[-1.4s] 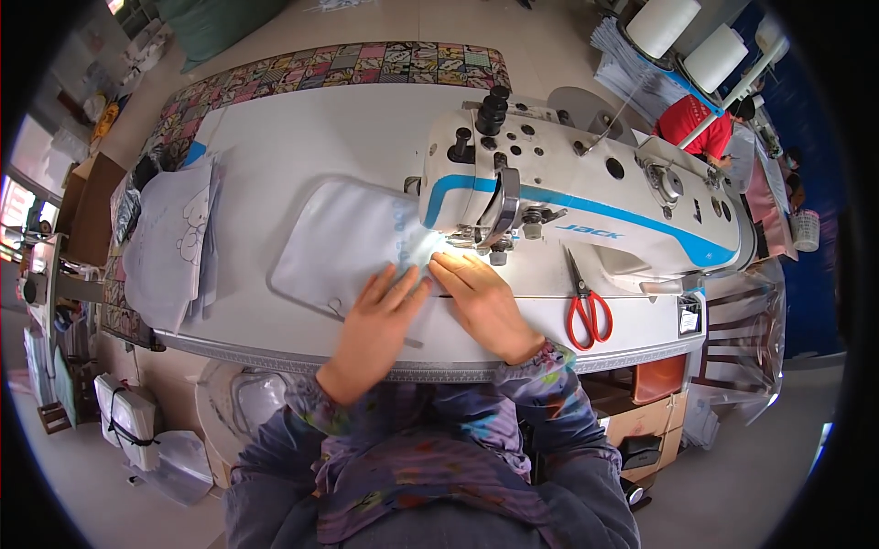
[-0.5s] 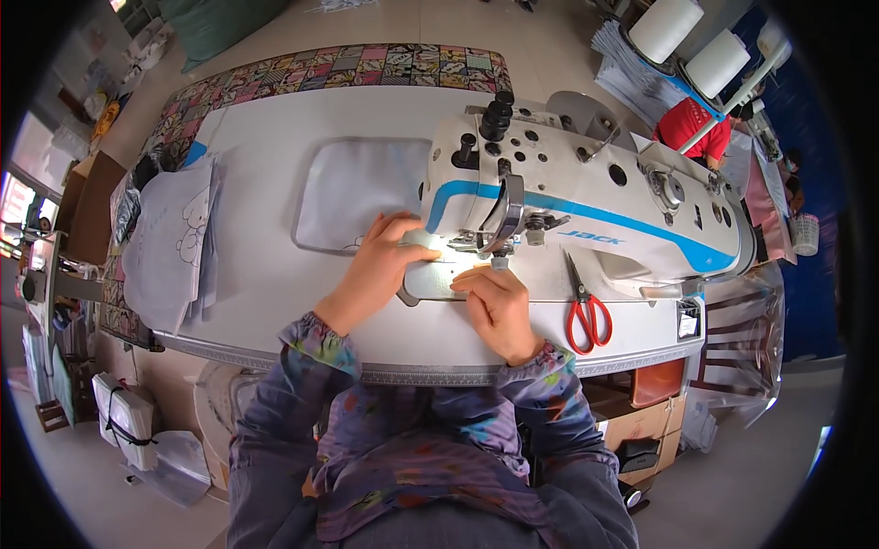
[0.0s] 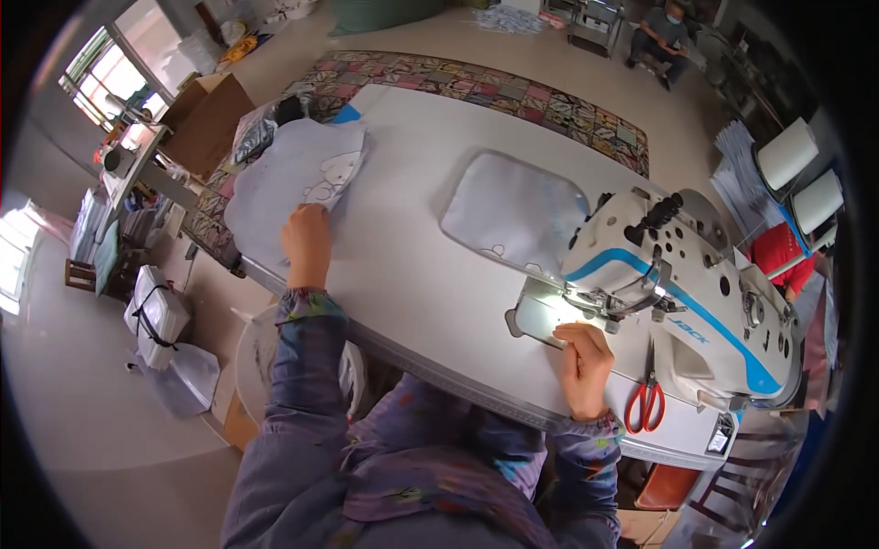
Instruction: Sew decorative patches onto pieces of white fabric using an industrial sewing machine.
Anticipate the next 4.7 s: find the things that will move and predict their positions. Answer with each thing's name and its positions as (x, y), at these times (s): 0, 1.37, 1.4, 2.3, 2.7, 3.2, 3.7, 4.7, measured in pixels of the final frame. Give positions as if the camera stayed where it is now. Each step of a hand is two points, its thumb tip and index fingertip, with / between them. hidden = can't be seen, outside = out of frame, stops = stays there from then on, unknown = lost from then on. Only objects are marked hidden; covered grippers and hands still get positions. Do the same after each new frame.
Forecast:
red-handled scissors: (647, 391) (647, 391) (647, 391) (647, 391) (647, 391) (647, 391) (648, 384) (426, 280)
white cartoon-printed fabric panel: (298, 188) (487, 331) (489, 331) (512, 282) (520, 257) (521, 238) (520, 256) (495, 320)
right hand: (572, 345)/(562, 336) (534, 352)/(544, 323) (533, 352)/(544, 323) (541, 344)/(548, 320) (546, 329)/(551, 308) (542, 330)/(551, 306) (636, 394)/(646, 378) (412, 284)/(413, 276)

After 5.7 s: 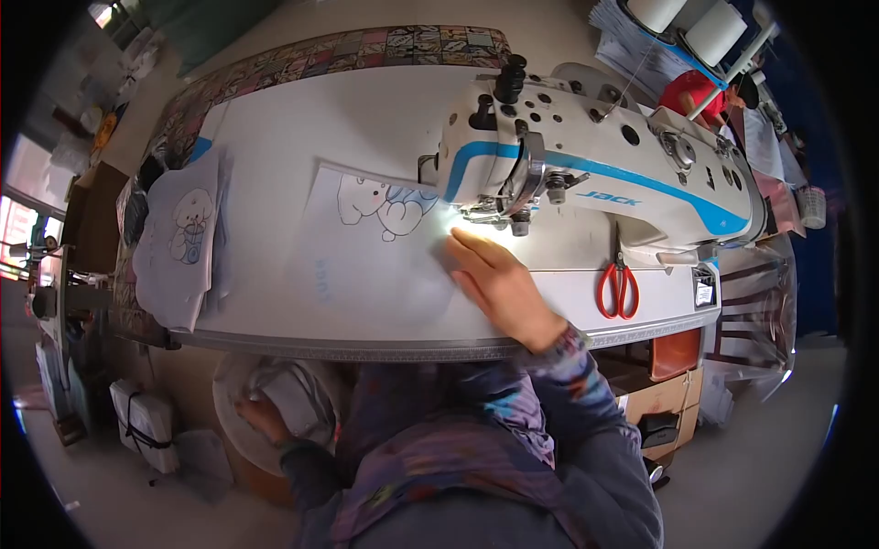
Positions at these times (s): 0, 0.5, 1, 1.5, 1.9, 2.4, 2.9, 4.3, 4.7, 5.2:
white cartoon-printed fabric panel: (288, 398) (267, 402) stops
white cartoon-printed fabric panel: (378, 250) (380, 249) (374, 217) (368, 212) (392, 243) (387, 201) (362, 209) (370, 159) stops
white cartoon-printed fabric panel: (177, 240) (177, 240) (177, 240) (177, 240) (177, 240) (177, 240) (177, 240) (177, 240) (170, 251) (364, 281)
left hand: (255, 393)/(241, 389) (362, 288)/(365, 269) (389, 259)/(413, 247) (402, 265)/(416, 234) (430, 292)/(434, 254) (416, 255)/(434, 240) (408, 267)/(436, 238) (254, 203)/(247, 196) (207, 251)/(205, 257) (433, 327)/(433, 320)
right hand: (463, 276)/(459, 241) (454, 279)/(451, 243) (453, 281)/(450, 242) (454, 278)/(450, 240) (472, 274)/(454, 240) (471, 274)/(451, 237) (472, 274)/(451, 236) (504, 264)/(490, 261) (498, 262)/(482, 260) (432, 277)/(423, 239)

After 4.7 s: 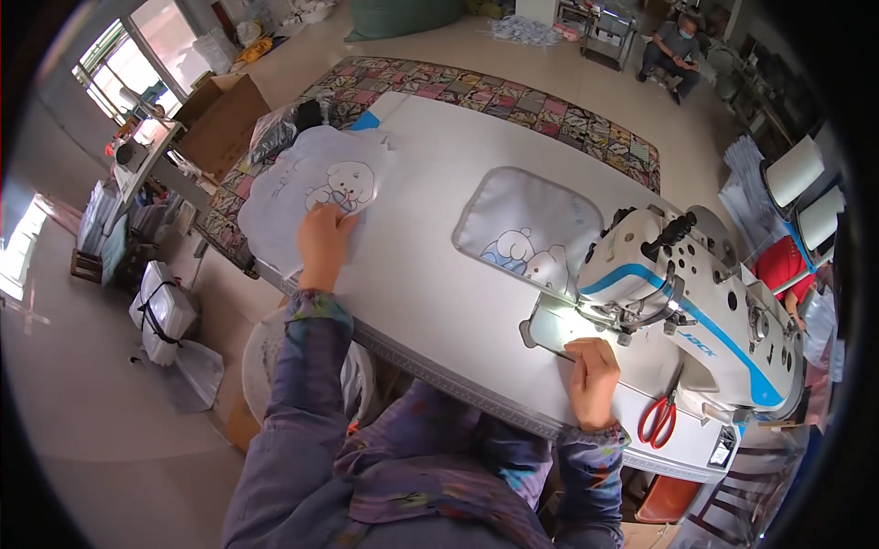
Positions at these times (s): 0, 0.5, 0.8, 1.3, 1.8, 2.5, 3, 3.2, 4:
white cartoon-printed fabric panel: (310, 195) (485, 321) (489, 339) (490, 340) (495, 330) (519, 281) (528, 252) (533, 247) (520, 263)
left hand: (341, 215)/(335, 219) (510, 385)/(512, 379) (537, 338)/(547, 325) (529, 345)/(565, 316) (538, 332)/(555, 312) (519, 365)/(545, 348) (522, 332)/(546, 330) (526, 327)/(550, 326) (551, 332)/(566, 320)
right hand: (584, 357)/(573, 349) (528, 344)/(538, 310) (531, 365)/(571, 325) (542, 362)/(558, 334) (542, 364)/(554, 339) (554, 350)/(561, 330) (556, 337)/(561, 319) (556, 338)/(565, 315) (572, 352)/(576, 333)

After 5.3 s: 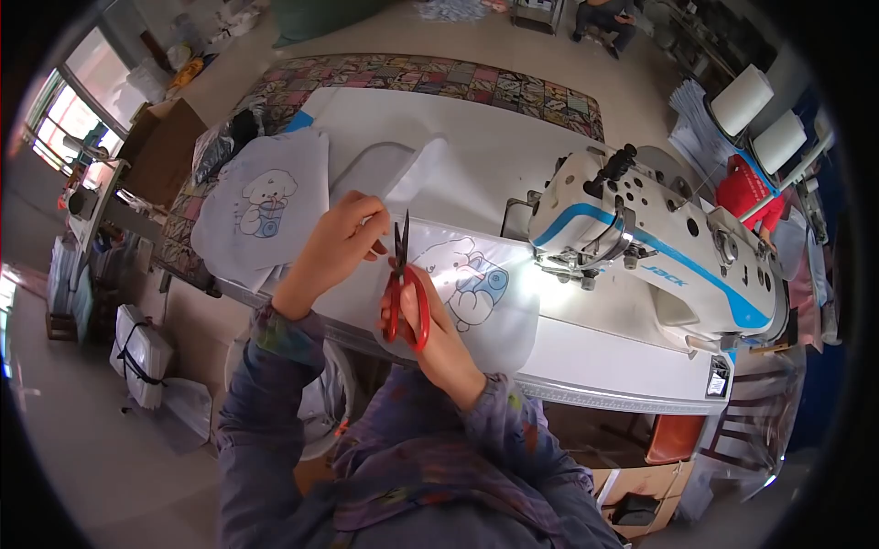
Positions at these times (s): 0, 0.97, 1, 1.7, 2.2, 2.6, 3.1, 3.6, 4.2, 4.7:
red-handled scissors: (404, 279) (570, 356) (574, 354) (646, 341) stops
white cartoon-printed fabric panel: (390, 176) (309, 387) (303, 390) (267, 360) stops
white cartoon-printed fabric panel: (464, 295) (438, 282) (438, 282) (438, 282) (445, 266) (457, 279) (450, 273) (428, 267) (419, 241) (419, 241)
stack of white printed fabric panels: (262, 206) (262, 206) (262, 206) (255, 212) (252, 203) (258, 203) (245, 204) (240, 216) (231, 215) (249, 216)
left hand: (382, 218)/(382, 225) (296, 412)/(295, 409) (297, 417)/(297, 415) (301, 228)/(296, 200) (442, 290)/(460, 267) (305, 192)/(306, 188) (236, 212)/(223, 217) (278, 225)/(269, 220) (301, 223)/(294, 214) (225, 220)/(224, 219)
right hand: (404, 286)/(386, 270) (562, 359)/(570, 335) (567, 358)/(576, 334) (529, 333)/(533, 299) (508, 319)/(520, 282) (526, 324)/(532, 294) (526, 320)/(529, 293) (467, 316)/(457, 296) (317, 237)/(311, 216) (305, 253)/(303, 221)

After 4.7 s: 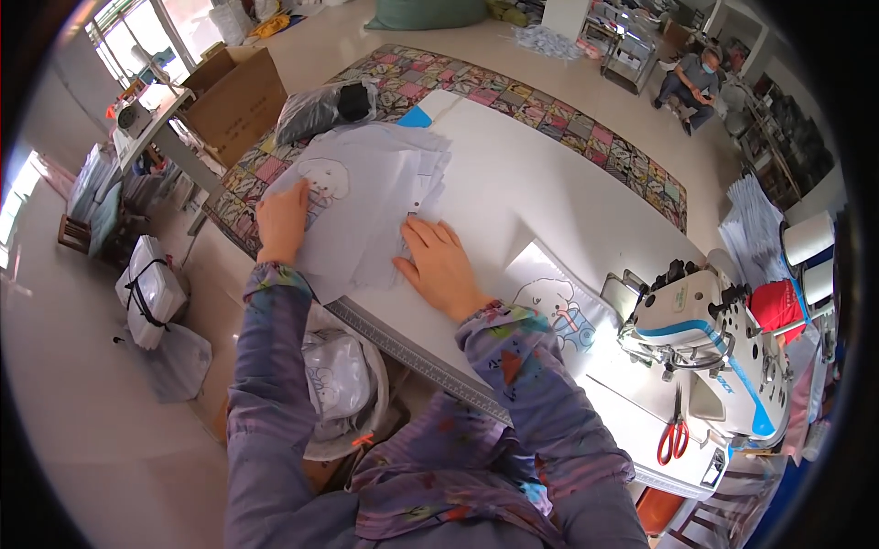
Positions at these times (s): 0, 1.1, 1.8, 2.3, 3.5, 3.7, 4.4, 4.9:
stack of white printed fabric panels: (357, 206) (348, 197) (346, 192) (349, 191) (356, 197) (345, 198) (349, 200) (355, 196)
left hand: (306, 192)/(304, 191) (387, 234)/(382, 199) (376, 187)/(361, 172) (347, 184)/(345, 179) (222, 92)/(237, 63) (360, 166)/(366, 151) (326, 209)/(327, 188) (279, 179)/(279, 169)
right hand: (397, 261)/(404, 228) (437, 183)/(440, 163) (419, 220)/(408, 199) (410, 230)/(400, 197) (408, 228)/(396, 195) (407, 229)/(395, 198) (422, 214)/(432, 181) (373, 236)/(375, 200)

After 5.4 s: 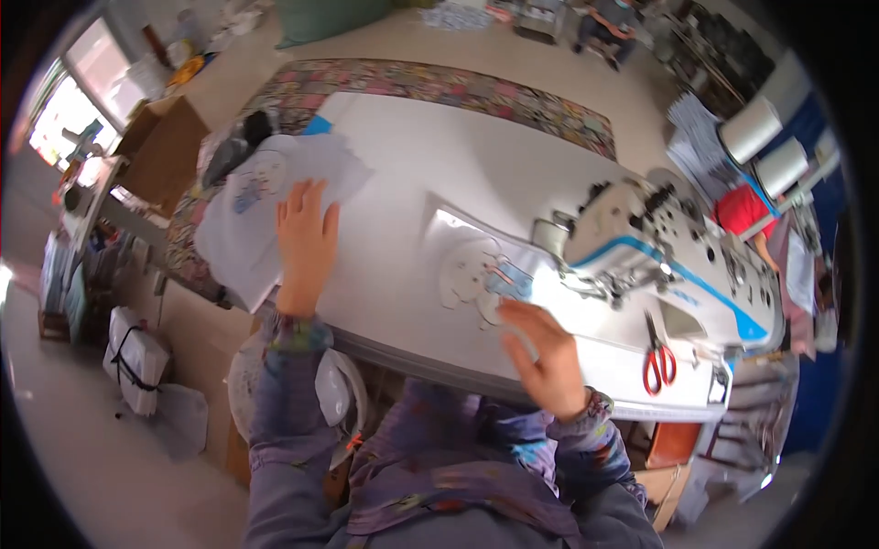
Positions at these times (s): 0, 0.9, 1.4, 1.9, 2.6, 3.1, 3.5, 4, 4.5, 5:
white cartoon-printed fabric panel: (481, 281) (481, 284) (483, 255) (476, 246) (495, 271) (500, 240) (473, 251) (485, 260) (492, 221) (497, 218)
left hand: (344, 213)/(335, 189) (508, 342)/(525, 317) (507, 306)/(523, 306) (494, 291)/(527, 285) (507, 329)/(524, 315) (499, 289)/(525, 290) (499, 314)/(529, 294) (501, 336)/(527, 335) (508, 281)/(533, 287) (297, 224)/(282, 204)
right hand: (510, 335)/(505, 306) (541, 331)/(546, 302) (541, 329)/(546, 299) (542, 328)/(545, 296) (554, 331)/(549, 299) (552, 333)/(546, 296) (552, 333)/(546, 295) (578, 325)/(565, 311) (580, 325)/(566, 313) (585, 327)/(572, 316)

